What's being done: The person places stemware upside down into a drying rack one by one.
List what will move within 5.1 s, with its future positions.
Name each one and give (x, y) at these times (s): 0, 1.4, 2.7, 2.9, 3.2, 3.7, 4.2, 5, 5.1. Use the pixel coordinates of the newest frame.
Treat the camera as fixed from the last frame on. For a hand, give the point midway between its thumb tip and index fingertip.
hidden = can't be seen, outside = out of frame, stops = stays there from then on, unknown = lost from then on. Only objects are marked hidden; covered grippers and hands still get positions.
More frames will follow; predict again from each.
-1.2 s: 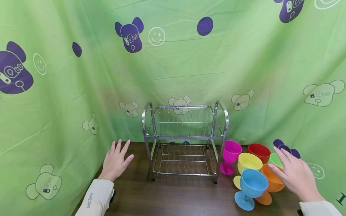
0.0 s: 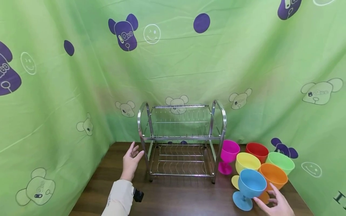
blue plastic goblet: (250, 187) (247, 186) (207, 183) (204, 182) (201, 179) (196, 165) (199, 168) (199, 164) (199, 161)
left hand: (148, 146) (161, 162) (208, 180) (207, 181) (203, 178) (193, 174) (196, 181) (196, 177) (195, 174)
right hand: (271, 189) (258, 186) (214, 183) (211, 182) (207, 179) (216, 172) (219, 168) (213, 161) (213, 158)

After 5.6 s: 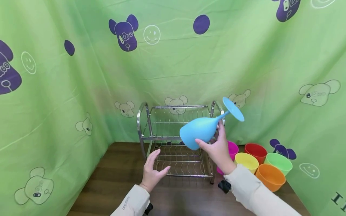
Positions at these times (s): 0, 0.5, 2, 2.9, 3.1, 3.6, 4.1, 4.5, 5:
blue plastic goblet: (204, 129) (202, 114) (200, 118) (198, 121) stops
left hand: (174, 158) (158, 154) (149, 147) (150, 151) (149, 152) (151, 156) (165, 165) (173, 174) (192, 182)
right hand: (216, 127) (212, 112) (208, 116) (208, 120) (208, 120) (203, 132) (213, 159) (222, 175) (264, 176)

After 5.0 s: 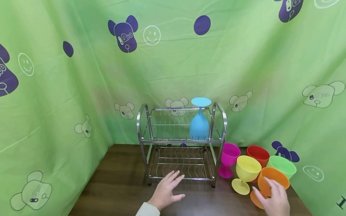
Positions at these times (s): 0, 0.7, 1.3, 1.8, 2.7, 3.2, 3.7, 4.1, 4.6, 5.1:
orange plastic goblet: (270, 184) (270, 185) (271, 185) (261, 184) (207, 180) (195, 178) (186, 167) (188, 166) (186, 160) (180, 148)
left hand: (193, 186) (215, 189) (222, 198) (211, 193) (210, 181) (201, 177) (185, 173) (184, 178) (185, 172) (175, 159)
right hand: (267, 180) (286, 183) (279, 182) (271, 186) (216, 177) (199, 174) (201, 169) (209, 162) (200, 152) (193, 144)

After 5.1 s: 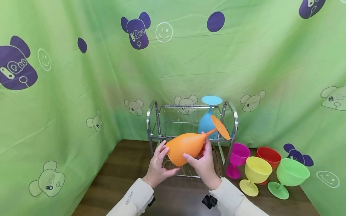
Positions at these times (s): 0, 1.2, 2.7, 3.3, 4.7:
orange plastic goblet: (191, 146) (188, 113) (187, 122) stops
left hand: (184, 157) (157, 149) (161, 146) stops
right hand: (202, 142) (197, 110) (195, 119) (192, 120) (280, 167)

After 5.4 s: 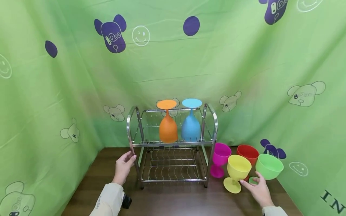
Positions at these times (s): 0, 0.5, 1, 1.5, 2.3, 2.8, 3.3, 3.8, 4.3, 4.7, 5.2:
yellow plastic goblet: (237, 171) (237, 170) (237, 169) (237, 170) (218, 170) (195, 170) (186, 169) (187, 167) (189, 165) (187, 162) (185, 152)
left hand: (143, 154) (143, 154) (141, 157) (141, 160) (172, 165) (191, 163) (188, 166) (183, 167) (185, 175) (183, 171) (164, 159)
right hand: (259, 175) (251, 172) (244, 170) (248, 169) (229, 170) (206, 170) (194, 169) (204, 164) (206, 164) (198, 159) (195, 151)

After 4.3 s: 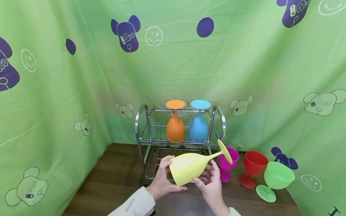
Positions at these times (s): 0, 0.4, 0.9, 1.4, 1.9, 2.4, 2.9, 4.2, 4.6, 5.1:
yellow plastic goblet: (193, 166) (191, 163) (190, 153) (176, 138) (165, 124) (157, 118) (154, 120) (156, 124) stops
left hand: (189, 176) (187, 172) (169, 158) (149, 151) (149, 147) (151, 147) (151, 147) stops
right hand: (211, 167) (202, 162) (200, 153) (187, 139) (173, 123) (166, 116) (164, 117) (166, 124) (167, 124) (167, 121)

